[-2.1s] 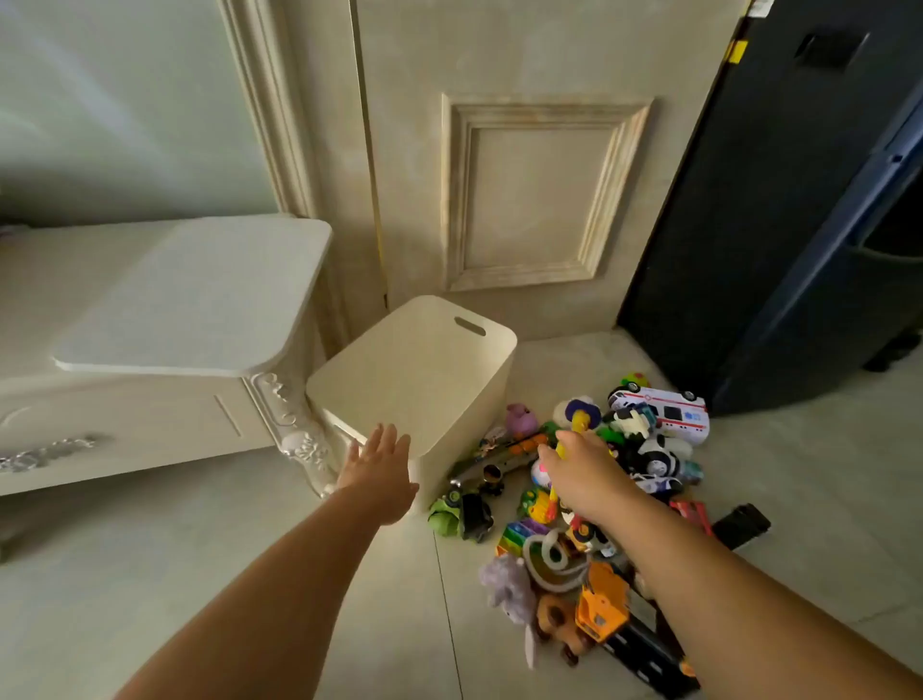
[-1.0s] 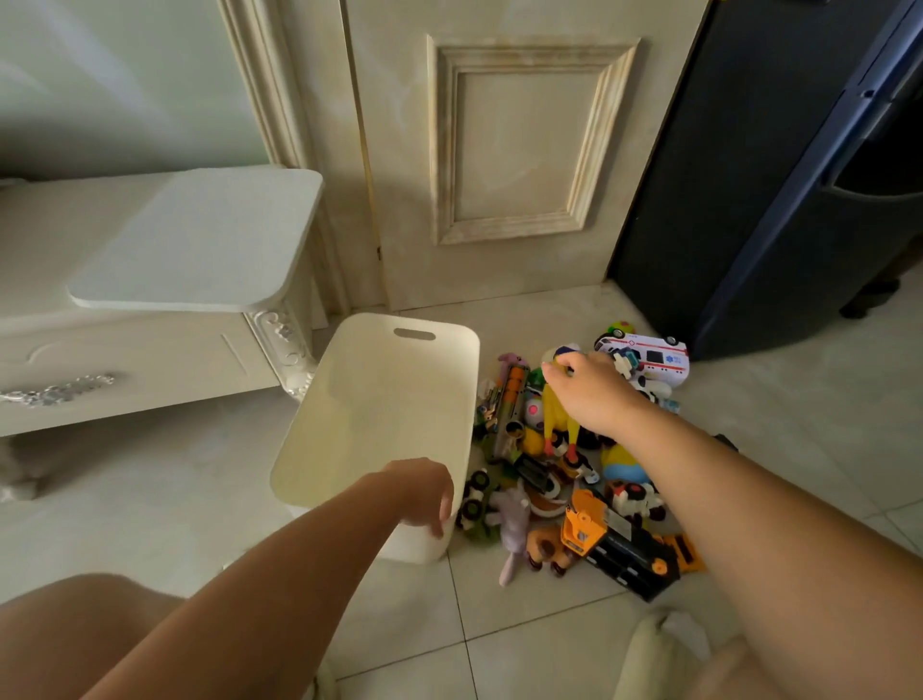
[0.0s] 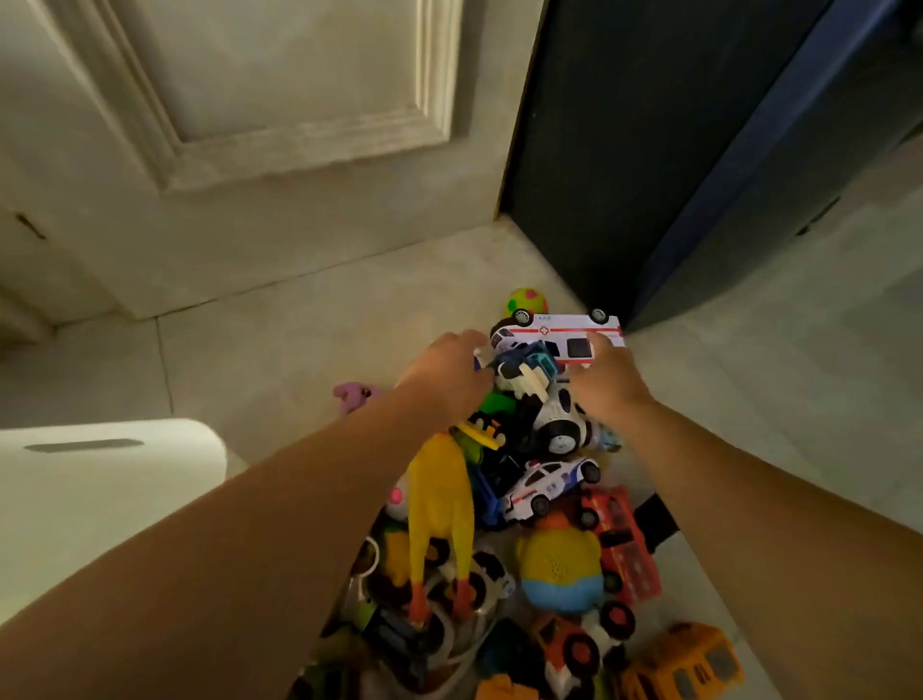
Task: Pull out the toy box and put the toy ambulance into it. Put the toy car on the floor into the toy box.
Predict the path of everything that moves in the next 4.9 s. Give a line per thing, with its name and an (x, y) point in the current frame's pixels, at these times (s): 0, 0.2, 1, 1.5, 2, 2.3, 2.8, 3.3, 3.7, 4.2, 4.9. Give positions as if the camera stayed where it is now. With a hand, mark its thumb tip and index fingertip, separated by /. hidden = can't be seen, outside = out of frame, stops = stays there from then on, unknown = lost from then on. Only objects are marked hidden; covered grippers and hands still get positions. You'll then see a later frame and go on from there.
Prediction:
large white toy ambulance with colored buttons: (560, 338) (564, 341) (566, 319) (138, 353) (12, 579) (131, 560) (153, 529) (119, 626) stops
orange and black toy truck: (505, 688) (505, 688) (505, 688) (505, 688) (505, 688) (505, 688) (505, 688) (505, 688) (505, 688) (505, 688) outside
left hand: (490, 360)/(486, 334) (511, 330)/(494, 314) (497, 331)/(497, 285) outside outside outside/(29, 550) (62, 580)/(85, 512) outside outside outside/(118, 673) outside
right hand: (575, 361)/(587, 335) (605, 342)/(629, 329) (631, 320)/(637, 316) (233, 293)/(333, 230) (2, 673)/(119, 516) (109, 606)/(202, 500) (148, 588)/(219, 483) outside/(73, 667) outside outside/(390, 678) outside/(503, 666)

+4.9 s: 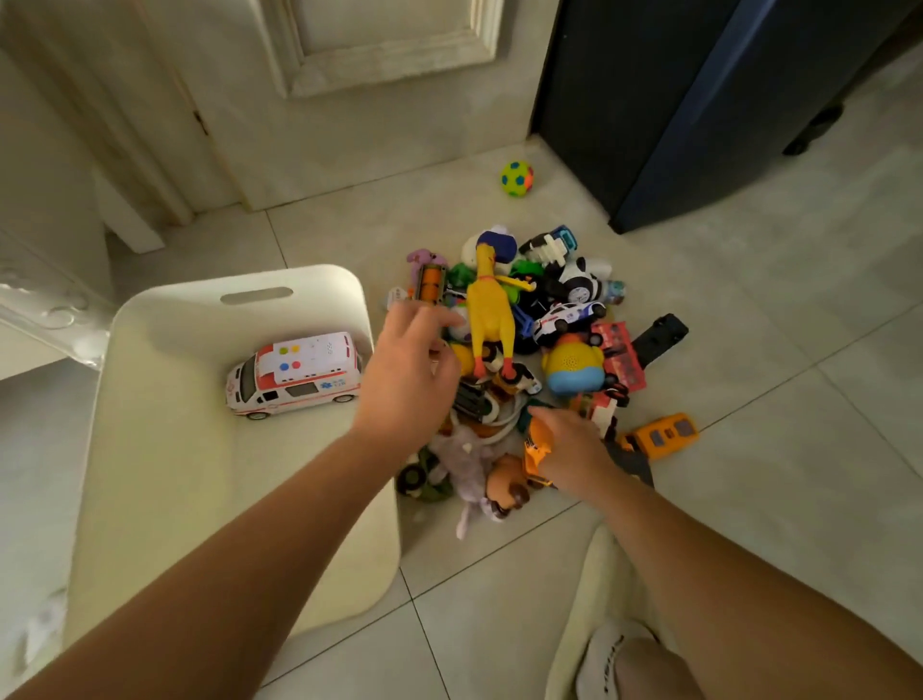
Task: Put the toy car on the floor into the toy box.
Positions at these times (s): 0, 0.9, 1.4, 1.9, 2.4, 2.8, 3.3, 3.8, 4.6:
orange and black toy truck: (584, 455) (283, 403) (344, 510) (358, 482) stops
red and cream toy truck: (598, 413) (598, 413) (598, 413) (598, 413) (598, 413) (612, 411) (603, 429) (575, 426) (224, 431)
orange toy school bus: (662, 436) (662, 436) (662, 436) (662, 436) (662, 436) (662, 436) (662, 436) (652, 440) (349, 351)
left hand: (443, 342)/(459, 316) (298, 385)/(304, 360) (362, 490)/(318, 477) (340, 389)/(316, 371) (547, 411)/(551, 393) (544, 424)/(540, 390) (606, 401)/(602, 418) (615, 411)/(587, 398) (218, 420)/(221, 401)
right hand: (543, 450)/(534, 404) (418, 275)/(411, 266) (519, 333)/(511, 329) (574, 373)/(566, 371) (567, 417)/(558, 396) (630, 390)/(666, 381) (630, 419)/(627, 417) (632, 429)/(637, 416) (345, 372)/(365, 279)

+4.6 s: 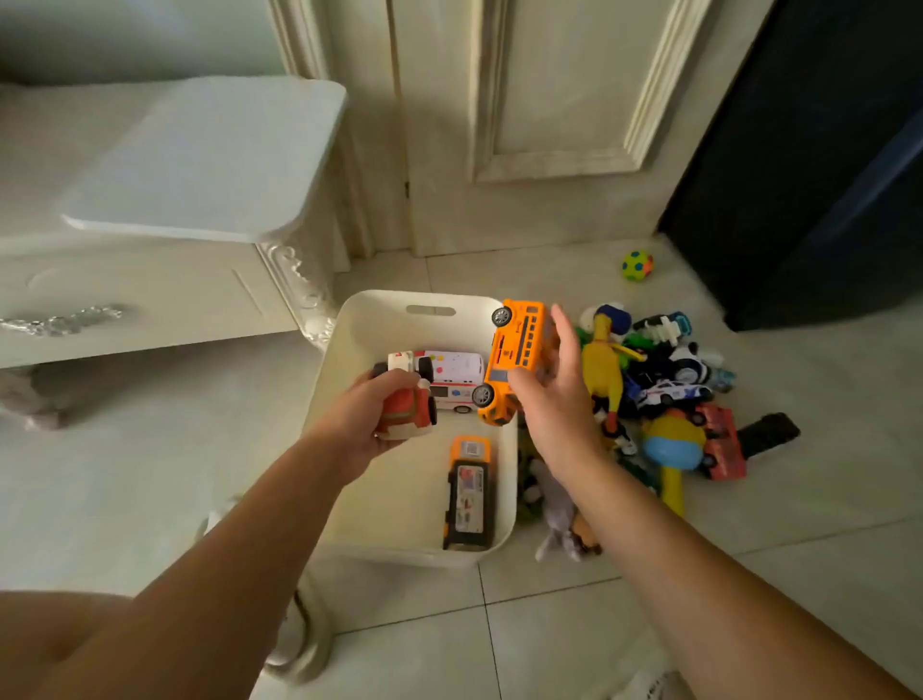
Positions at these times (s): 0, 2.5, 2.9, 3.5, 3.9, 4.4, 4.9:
red and cream toy truck: (405, 398) (410, 516) stops
orange toy school bus: (513, 359) hidden (356, 512) (368, 495) stops
small white ambulance with black underside: (766, 434) (766, 434) (766, 434) (766, 434) (768, 426) (775, 414) (640, 416)
right hand: (513, 370)/(542, 310) (401, 486)/(404, 466) (412, 443)/(401, 429) (665, 423)/(650, 408) (743, 418)/(778, 407) (776, 402)/(794, 384) (710, 423)/(749, 407)

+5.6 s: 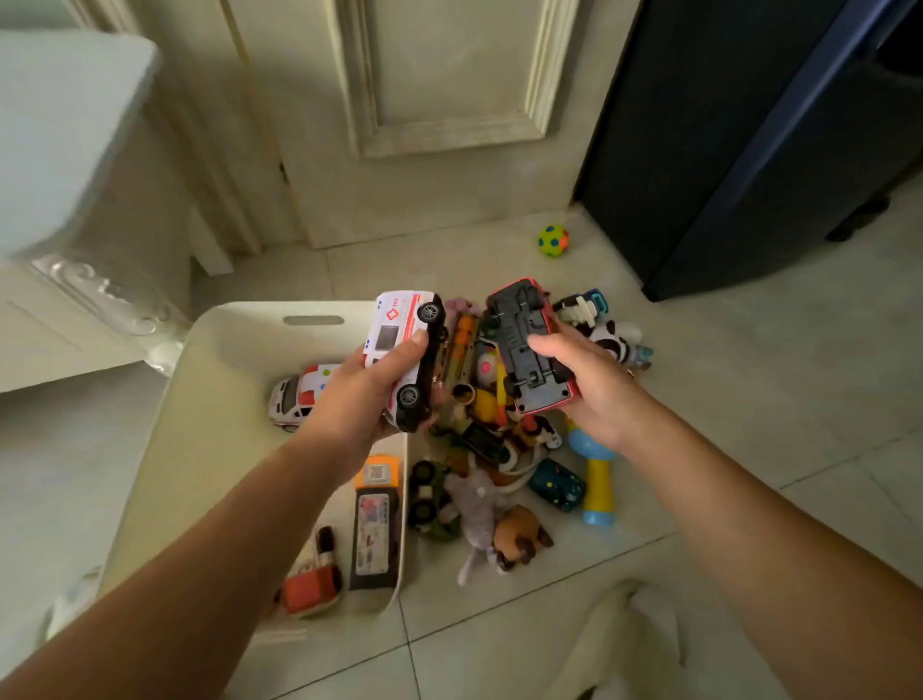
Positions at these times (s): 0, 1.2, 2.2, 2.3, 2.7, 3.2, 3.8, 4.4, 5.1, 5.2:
small white ambulance with black underside: (404, 357) (254, 490) (318, 460) (311, 460) (315, 461) stops
red toy bus: (531, 348) (292, 482) (266, 473) (261, 472) (278, 489) stops
dark teal toy with colored dots: (557, 485) (557, 485) (557, 485) (557, 485) (557, 485) (547, 480) (470, 423) (351, 420) (287, 455) (278, 461)
green toy army vehicle with cream underside: (428, 499) (428, 499) (428, 499) (428, 499) (428, 499) (428, 499) (428, 499) (437, 475) (448, 446) (468, 419)
left hand: (425, 340)/(429, 345) (245, 470)/(224, 480) (286, 512)/(288, 472) (280, 494)/(289, 475) (355, 378)/(383, 360) (474, 449)/(494, 426) (488, 404)/(480, 397) (347, 394)/(359, 393) (284, 424)/(296, 430) (277, 428)/(288, 435)
right hand: (529, 339)/(516, 321) (292, 447)/(297, 445) (316, 448)/(329, 443) (317, 433)/(325, 424) (390, 357)/(369, 351) (553, 501)/(554, 451) (491, 397)/(474, 413) (422, 527)/(423, 468) (423, 478)/(459, 411) (438, 442)/(481, 387)

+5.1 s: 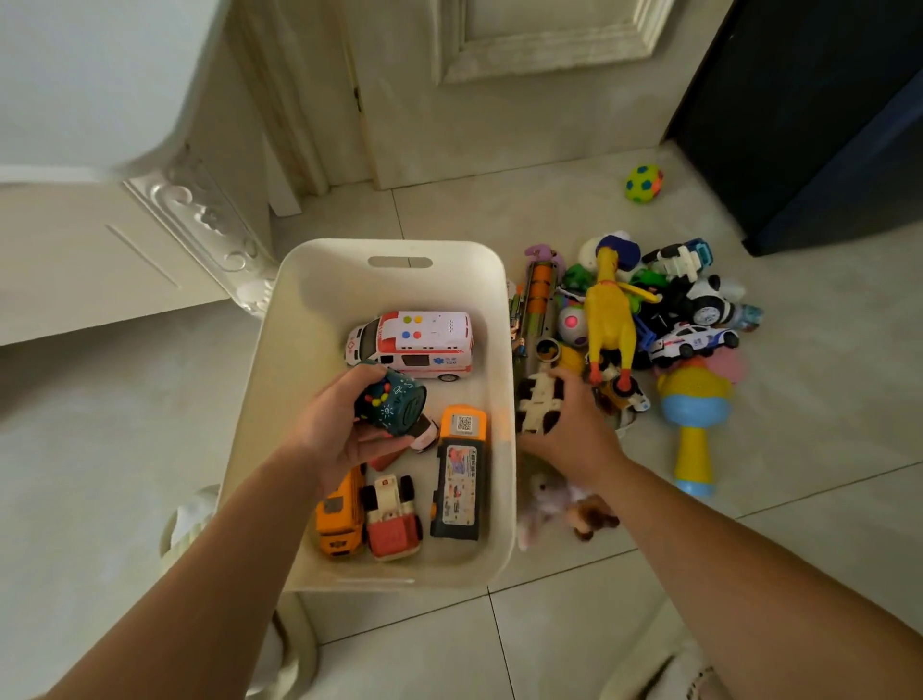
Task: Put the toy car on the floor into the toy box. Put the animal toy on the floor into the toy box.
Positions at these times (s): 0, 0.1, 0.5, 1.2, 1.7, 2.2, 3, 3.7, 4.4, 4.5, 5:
dark teal toy with colored dots: (389, 403) (382, 407) (353, 421) (379, 452) (387, 465) (381, 474) (411, 467) (414, 459) stops
green toy army vehicle with cream underside: (541, 403) (567, 376) (396, 311) (420, 390) (433, 393) (438, 399) (453, 396) stops
brown toy animal: (591, 515) (591, 515) (591, 515) (591, 515) (591, 515) (591, 515) (591, 515) (571, 514) (577, 426) (572, 422) (575, 418)
left hand: (387, 370)/(396, 377) (380, 374)/(388, 382) (356, 392)/(342, 401) (379, 427)/(365, 421) (389, 439)/(375, 437) (384, 450)/(369, 438) (389, 429)/(385, 423) (606, 467)/(612, 454) (611, 414)/(596, 412) (603, 411)/(586, 405) (599, 400)/(588, 401)
right hand: (515, 434)/(553, 367) (537, 398)/(583, 342) (387, 360)/(419, 238) (405, 401)/(423, 358) (418, 383)/(447, 365) (404, 402)/(450, 373) (460, 314)/(448, 318) (579, 486)/(591, 474) (636, 388)/(632, 397) (617, 389)/(640, 383) (621, 392)/(632, 397)

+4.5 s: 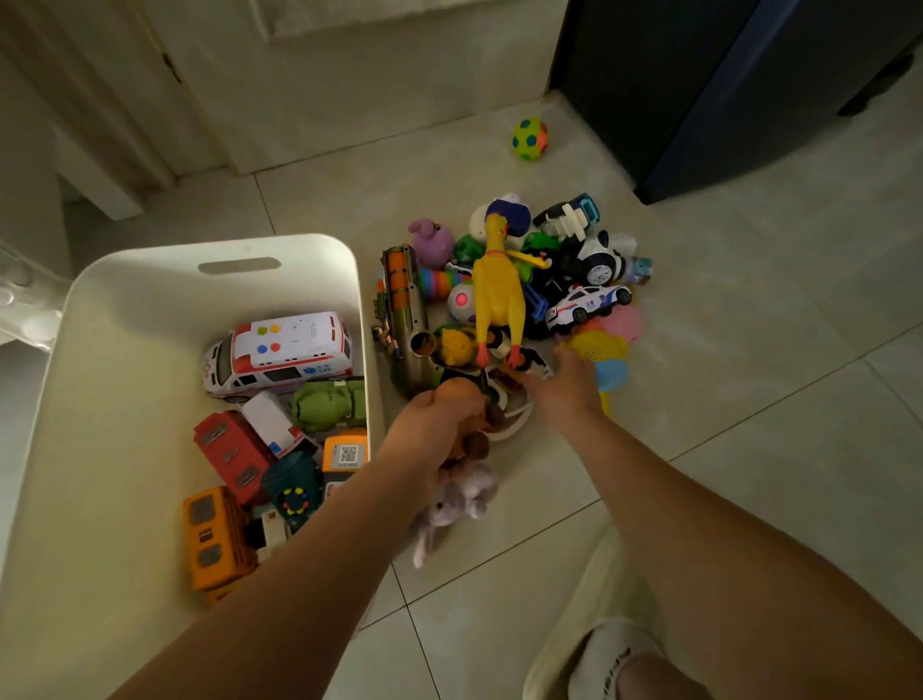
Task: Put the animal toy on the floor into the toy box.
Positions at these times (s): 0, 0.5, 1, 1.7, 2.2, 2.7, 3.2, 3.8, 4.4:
brown toy animal: (461, 414) (458, 411) (238, 374) (1, 475) (243, 535) (269, 557) (276, 557) (284, 558) (284, 558)
yellow and cream toy construction truck: (511, 355) (518, 353) (415, 339) (185, 587) (185, 587) (158, 618) (49, 672) stops
green and orange toy gun: (404, 322) (404, 322) (404, 322) hidden hidden hidden hidden (399, 331) (244, 293)
left hand: (482, 402)/(470, 396) (474, 392)/(467, 394) (258, 343)/(269, 337) (40, 451)/(54, 432) (174, 504)/(206, 507) (186, 516)/(209, 503) (376, 354)/(407, 342) (305, 342)/(331, 328) (141, 352)/(224, 360)
right hand: (513, 367)/(539, 355) (518, 369)/(531, 371) (415, 272)/(420, 307) (233, 559)/(243, 557) (189, 531)/(202, 506) (285, 521)/(278, 507) (482, 371)/(470, 366) (447, 369)/(453, 375) (388, 364)/(372, 362)

